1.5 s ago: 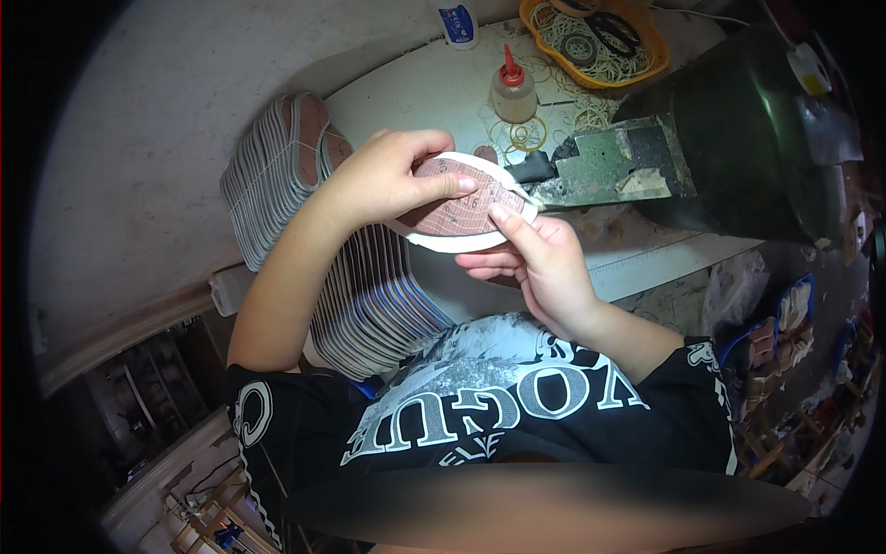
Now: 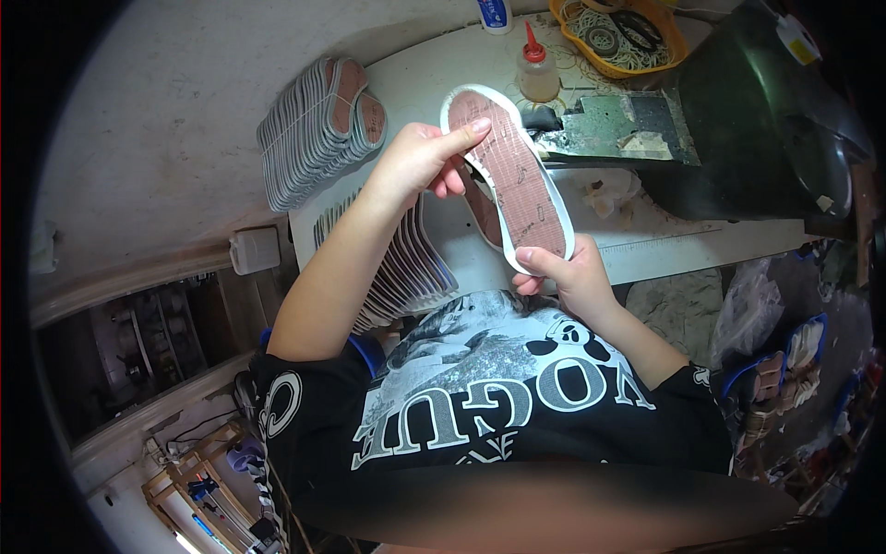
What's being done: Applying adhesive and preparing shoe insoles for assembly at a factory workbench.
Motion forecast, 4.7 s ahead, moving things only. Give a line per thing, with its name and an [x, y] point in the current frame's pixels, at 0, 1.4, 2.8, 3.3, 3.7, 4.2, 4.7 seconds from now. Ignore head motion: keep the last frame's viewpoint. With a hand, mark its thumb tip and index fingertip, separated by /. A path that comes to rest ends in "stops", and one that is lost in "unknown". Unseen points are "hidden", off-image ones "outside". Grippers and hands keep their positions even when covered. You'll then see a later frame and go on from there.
pink insole with white edging: [512, 180] [443, 86] [534, 164] [408, 189] [346, 228] [352, 243] [359, 246]
left hand: [486, 123]/[471, 163] [489, 139]/[478, 122] [507, 128]/[468, 175] [404, 135]/[418, 163] [421, 203]/[437, 202] [446, 224]/[456, 223] [442, 230]/[455, 234]
right hand: [523, 254]/[517, 254] [518, 161]/[488, 171] [569, 226]/[556, 226] [475, 239]/[467, 232] [459, 229]/[465, 209] [482, 241]/[482, 232] [482, 197]/[496, 191]

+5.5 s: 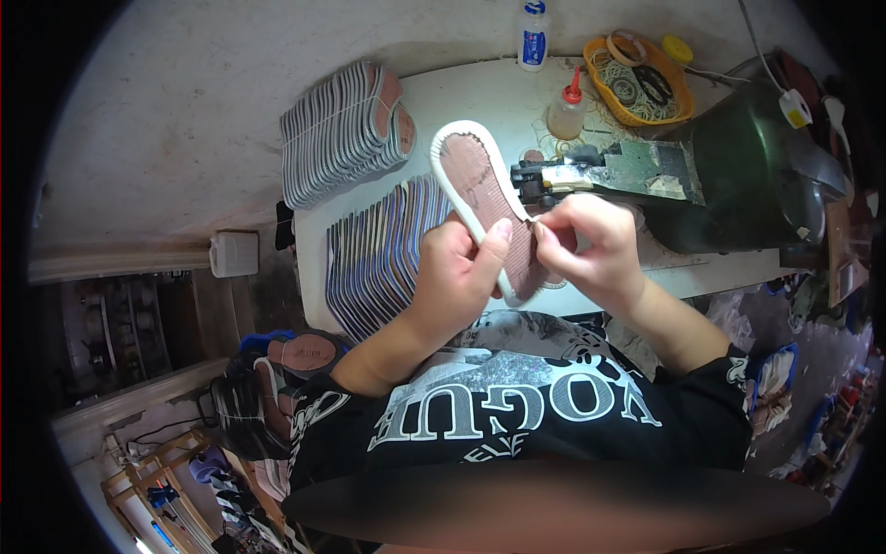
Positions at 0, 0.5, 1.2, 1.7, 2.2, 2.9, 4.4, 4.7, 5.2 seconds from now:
pink insole with white edging: [493, 211] [551, 197] [490, 222] [507, 251] stops
pink insole with white edging: hidden hidden hidden [478, 230] [492, 225] [536, 187] [510, 172] [493, 181] [547, 234]
left hand: [510, 231]/[508, 231] [530, 164]/[515, 177] [432, 231]/[411, 206] [433, 253]/[423, 217] [492, 205]/[497, 182] [542, 146]/[530, 132] [530, 162]/[500, 151] [524, 166]/[484, 160] [548, 174]/[528, 207]
right hand: [541, 234]/[549, 230] [558, 261]/[538, 255] [519, 266]/[546, 279] [465, 263]/[467, 275] [507, 259]/[480, 259] [562, 249]/[543, 240] [557, 190]/[530, 196] [565, 176]/[541, 186] [565, 232]/[553, 226]

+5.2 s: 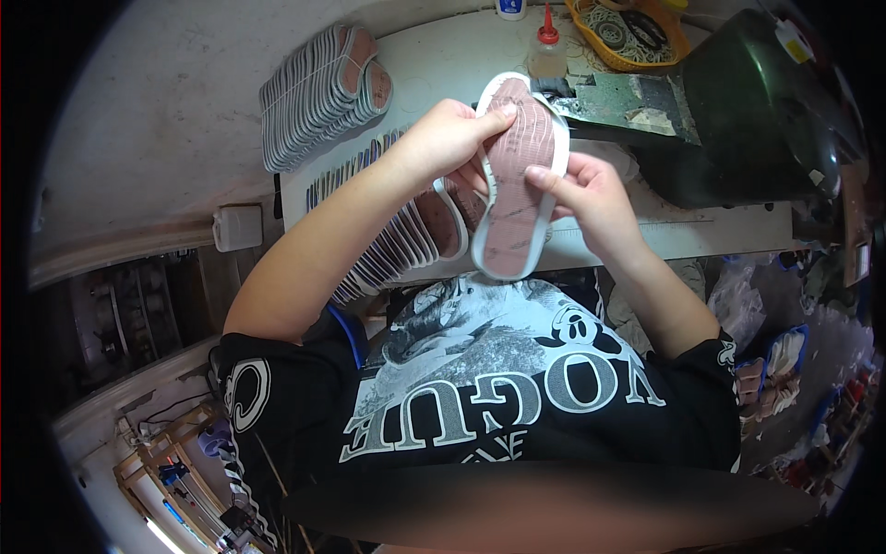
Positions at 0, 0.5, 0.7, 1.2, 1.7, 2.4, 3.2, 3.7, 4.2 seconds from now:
pink insole with white edging: [518, 177] [474, 170] [470, 179] [400, 225] [408, 269] [486, 204] [472, 165] [525, 155] [519, 128]
left hand: [515, 113]/[501, 151] [474, 128]/[465, 89] [481, 158]/[473, 99] [383, 201]/[357, 145] [401, 247]/[383, 187] [512, 170]/[511, 132] [503, 109]/[487, 126] [513, 104]/[487, 139] [512, 93]/[506, 80]
right hand: [534, 172]/[525, 168] [499, 195]/[505, 184] [509, 192]/[515, 168] [420, 171]/[434, 161] [411, 205]/[421, 191] [563, 146]/[572, 144] [518, 137]/[498, 142] [531, 199]/[521, 206] [544, 151]/[526, 166]

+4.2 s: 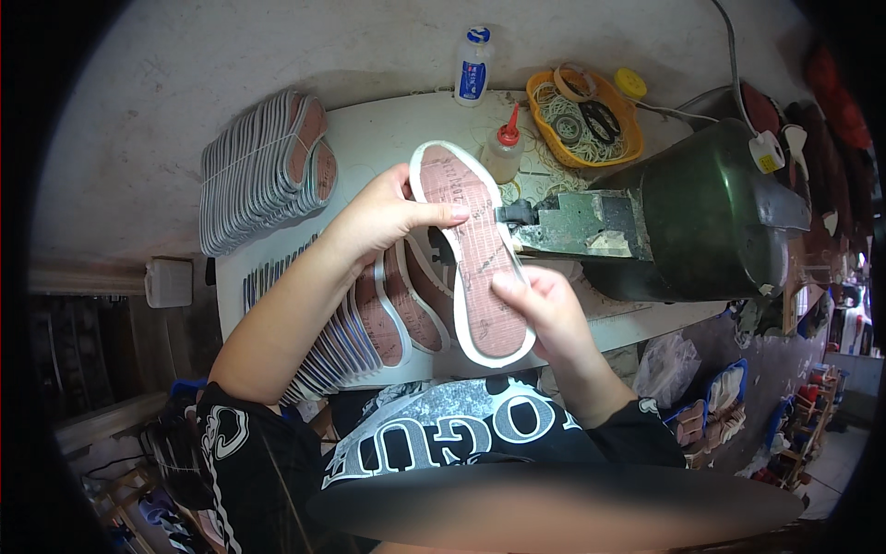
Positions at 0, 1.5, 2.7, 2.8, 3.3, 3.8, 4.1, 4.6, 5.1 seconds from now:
pink insole with white edging: [475, 252] [442, 239] [478, 254] [467, 250] [385, 274] [407, 278] [403, 362] [272, 339] [286, 341]
left hand: [473, 217]/[461, 190] [467, 234]/[444, 221] [467, 173]/[426, 209] [459, 167]/[425, 202] [313, 223]/[335, 207] [312, 252]/[301, 232] [307, 287]/[318, 247] [338, 355]/[341, 343] [385, 379]/[390, 375]
right hand: [501, 280]/[480, 292] [500, 243]/[461, 242] [498, 275]/[475, 269] [479, 273]/[456, 263] [467, 354]/[452, 312] [436, 373]/[427, 324] [437, 382]/[448, 373] [381, 371]/[358, 303] [398, 391]/[384, 332]

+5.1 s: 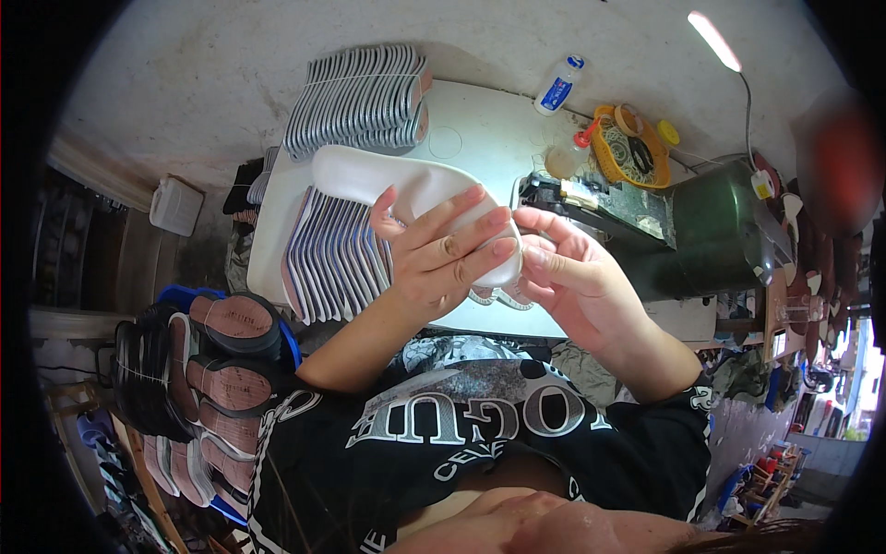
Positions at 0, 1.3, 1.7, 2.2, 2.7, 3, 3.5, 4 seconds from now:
pink insole with white edging: [418, 201] [501, 247] [521, 241] [524, 192] [532, 209] [534, 204] [535, 270] [503, 250]
left hand: [496, 263]/[516, 249] [515, 262]/[519, 231] [531, 244]/[537, 215] [548, 191]/[528, 185] [563, 194]/[533, 202] [539, 170]/[542, 186] [544, 238]/[566, 262] [500, 237]/[495, 232]
right hand: [533, 254]/[514, 218] [541, 247]/[558, 228] [566, 249]/[569, 248] [547, 212]/[517, 216] [579, 206]/[561, 236] [544, 240]/[539, 264] [577, 261]/[570, 275] [544, 235]/[555, 236]

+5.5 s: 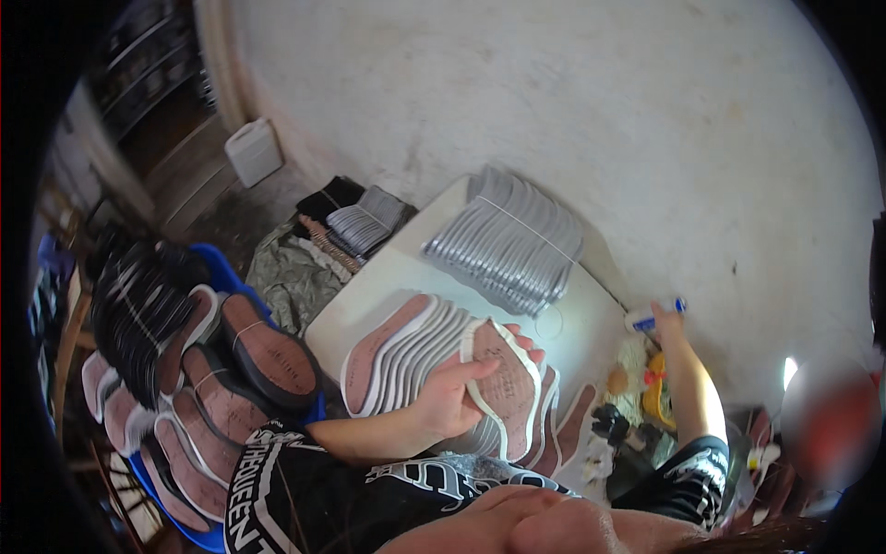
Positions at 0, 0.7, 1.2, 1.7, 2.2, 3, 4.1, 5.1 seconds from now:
pink insole with white edging: [503, 388] [507, 407] [523, 436] [525, 440] [528, 442] [523, 418] [512, 424] [559, 466]
white glue bottle with blue label: [653, 314] [619, 356] [569, 383] [571, 377] [576, 375] [627, 322] [639, 309] [639, 309]
left hand: [490, 363]/[510, 325] [507, 417]/[527, 353] [530, 441]/[543, 377] [532, 436]/[546, 390] [537, 440]/[552, 396] [521, 384]/[555, 359] [552, 385]/[570, 397] [588, 468]/[586, 457]
right hand: [652, 306]/[665, 319] [622, 368]/[644, 309] [589, 411]/[559, 354] [589, 406]/[564, 349] [591, 404]/[569, 345] [630, 325]/[647, 299] [593, 448]/[621, 391] [609, 453]/[588, 444]

